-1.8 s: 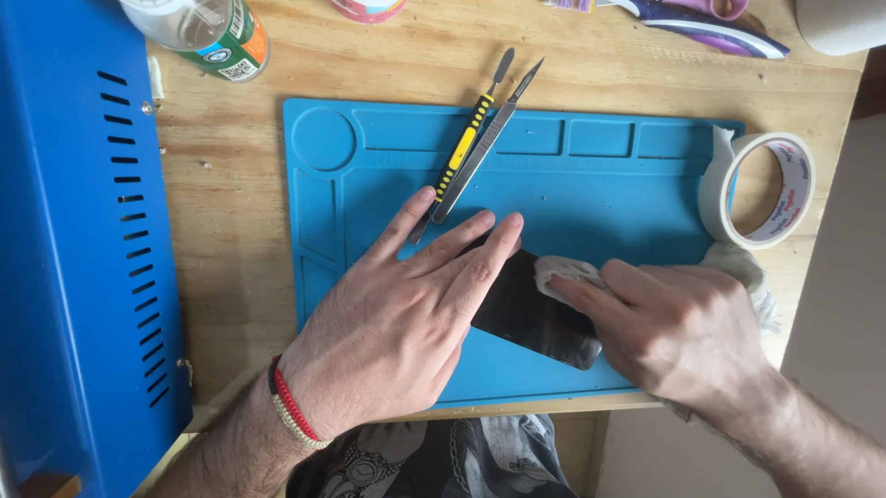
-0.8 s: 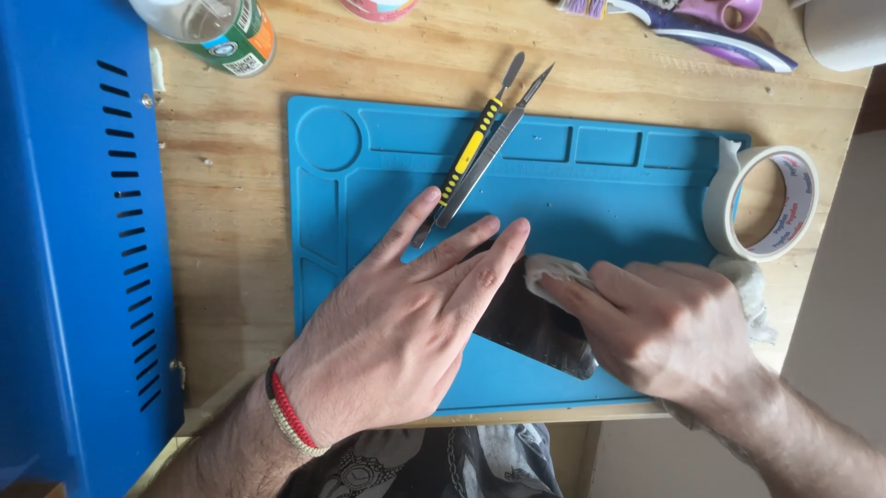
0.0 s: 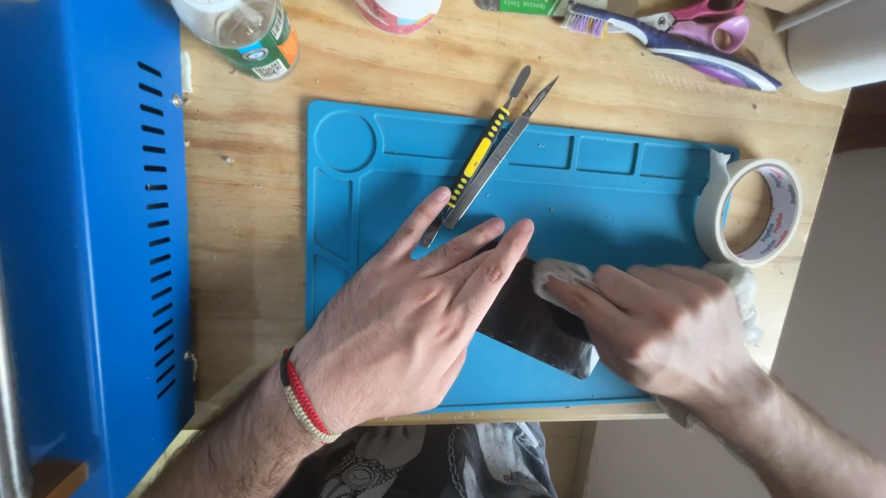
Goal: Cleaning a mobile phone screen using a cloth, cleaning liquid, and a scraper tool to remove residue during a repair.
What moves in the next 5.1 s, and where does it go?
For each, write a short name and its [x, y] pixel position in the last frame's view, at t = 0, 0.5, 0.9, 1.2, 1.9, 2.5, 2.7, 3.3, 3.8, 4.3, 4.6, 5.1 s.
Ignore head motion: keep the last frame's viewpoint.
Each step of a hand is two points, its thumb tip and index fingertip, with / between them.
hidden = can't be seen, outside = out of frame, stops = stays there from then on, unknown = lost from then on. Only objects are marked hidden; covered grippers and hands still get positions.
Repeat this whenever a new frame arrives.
grey cleaning cloth: [728, 290] [720, 334] [703, 318] [563, 249] [681, 304] [697, 264] [697, 261] [680, 301] [672, 277] [667, 296] [666, 258] [645, 276]
left hand: [465, 311]/[525, 228] [459, 320]/[502, 222] [451, 305]/[514, 224] [451, 303]/[512, 223] [438, 300]/[502, 220] [435, 296]/[501, 224] [436, 297]/[500, 223] [435, 304]/[490, 216] [418, 294]/[486, 217] [419, 294]/[482, 214] stops
right hand: [586, 281]/[556, 289] [568, 373]/[539, 357] [556, 356]/[512, 338] [559, 291]/[527, 276] [545, 337]/[502, 328] [591, 272]/[538, 268] [572, 275]/[542, 277] [561, 316]/[512, 309] [573, 279]/[511, 251] [555, 291]/[487, 261] [568, 258]/[519, 234] [544, 276]/[485, 253]

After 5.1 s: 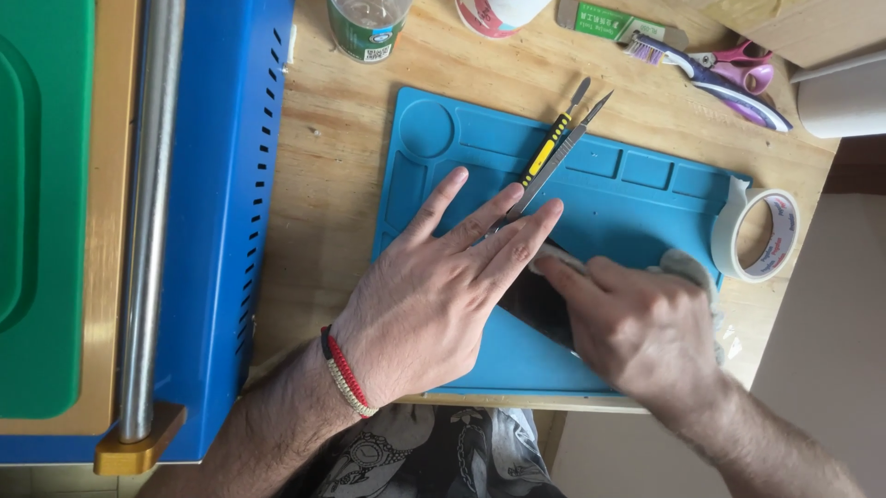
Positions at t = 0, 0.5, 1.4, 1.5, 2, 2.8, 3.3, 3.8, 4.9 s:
grey cleaning cloth: [689, 277] [677, 310] [668, 318] [666, 317] [663, 308] [663, 308] [665, 307] [661, 313] [726, 260]
right hand: [592, 272]/[536, 248] [563, 307]/[518, 279] [558, 316]/[507, 292] [558, 331]/[509, 311] [559, 317]/[512, 299] [555, 316]/[511, 292] [544, 321]/[502, 297] [537, 328]/[501, 295] [610, 270]/[556, 233]

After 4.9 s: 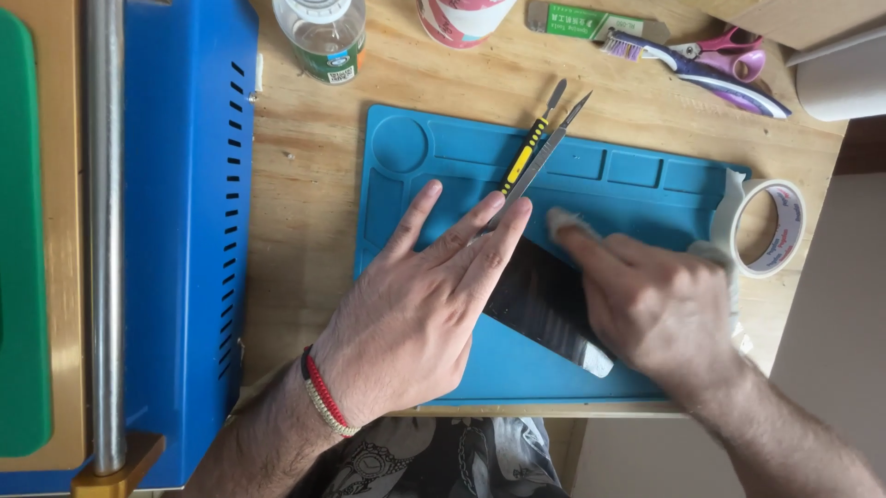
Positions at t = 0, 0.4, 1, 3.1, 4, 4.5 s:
grey cleaning cloth: [712, 263] [700, 301] [756, 290] outside outside outside
left hand: [458, 295]/[524, 213] [464, 298]/[534, 214] [467, 304]/[541, 219] [471, 321]/[456, 286] [363, 51]/outside [376, 33]/[339, 14]
right hand: [595, 277]/[537, 243] [558, 329]/[520, 318] [610, 291]/[562, 256] outside outside/[315, 7] outside

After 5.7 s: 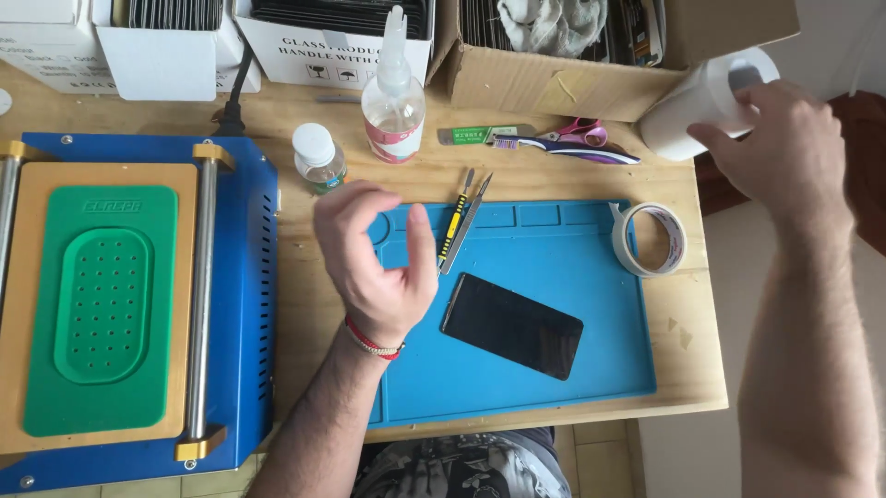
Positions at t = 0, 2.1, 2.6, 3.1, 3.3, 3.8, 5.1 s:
white paper towel roll: [706, 105] [703, 112] [670, 132] stops
white paper towel sheet: hidden hidden hidden [486, 456] [401, 365] [399, 323] [417, 342]
spray bottle with pink label: [393, 105] [393, 105] [393, 105] [358, 96] [426, 125] [447, 406] [448, 445]
right hand: [699, 131]/[751, 122] [721, 150]/[726, 104] [633, 401]/[630, 387] [376, 87]/[393, 4] [499, 67]/[478, 50] [462, 393]/[438, 376] [429, 463]/[415, 415]

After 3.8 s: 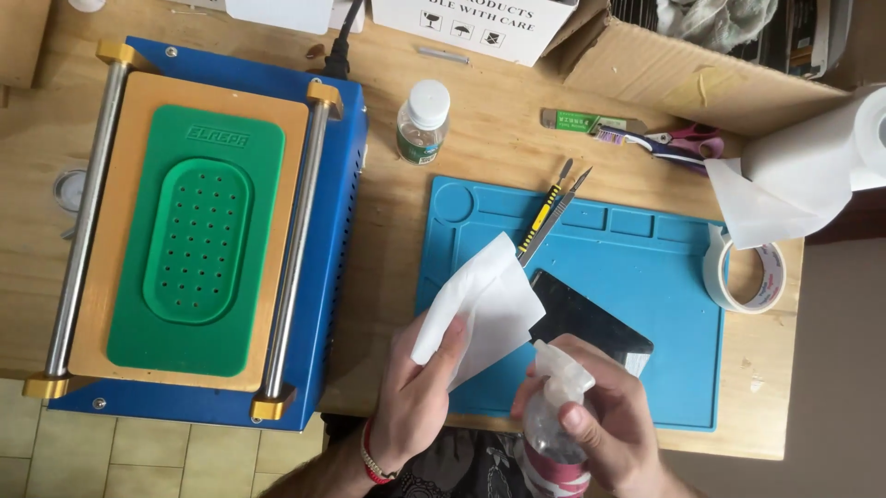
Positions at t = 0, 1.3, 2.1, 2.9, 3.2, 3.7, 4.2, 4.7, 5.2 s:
white paper towel sheet: [482, 311] [476, 328] [464, 319] [480, 345] [570, 436] [644, 365] [608, 320] [619, 339] [642, 342]
spray bottle with pink label: [556, 422] [530, 455] [542, 437] [525, 125] stops
left hand: [460, 325]/[487, 300] [447, 369]/[451, 374] [444, 364]/[442, 361] [439, 355]/[458, 336] [540, 402]/[560, 383] [598, 371]/[593, 354] [546, 341]/[548, 267] stops
right hand: [563, 407]/[519, 376] [518, 474]/[494, 414] [520, 461]/[500, 393] [607, 183]/[588, 142] [611, 458]/[590, 444] [664, 408]/[658, 405] [547, 432]/[592, 328] [555, 444]/[606, 348] [569, 442]/[631, 358]

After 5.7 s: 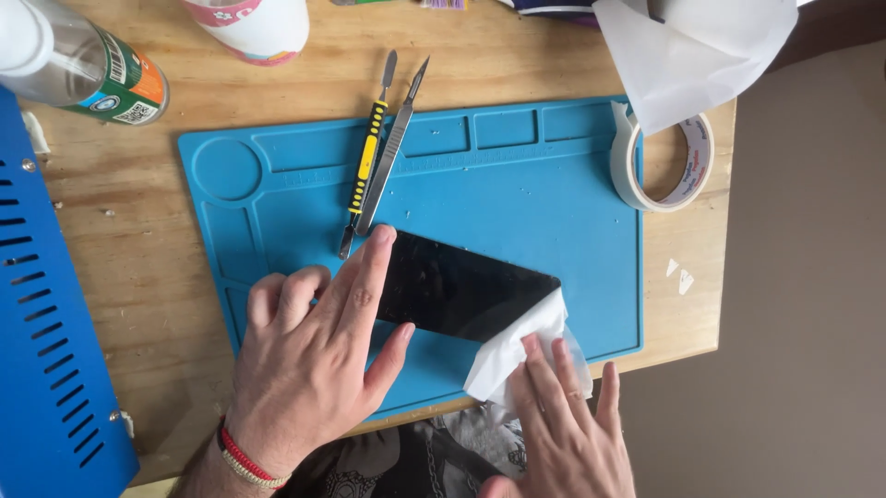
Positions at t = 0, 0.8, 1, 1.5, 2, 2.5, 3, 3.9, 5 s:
white paper towel sheet: [523, 353] [437, 242] [432, 256] [396, 275] [405, 319] [393, 290] [411, 233] [397, 251] outside
left hand: [412, 321]/[383, 229] [409, 325]/[351, 223] [372, 353]/[344, 228] [294, 354]/[303, 265] [288, 339]/[302, 268] [290, 343]/[303, 272] [291, 350]/[298, 277] [294, 340]/[307, 276] [448, 474]/[466, 473]
right hand: [480, 481]/[521, 354] [401, 409]/[434, 253] [409, 422]/[429, 270] [408, 440]/[387, 287] [397, 462]/[391, 323] [389, 436]/[398, 285] [389, 382]/[412, 228] [378, 417]/[400, 250] outside/[477, 455]

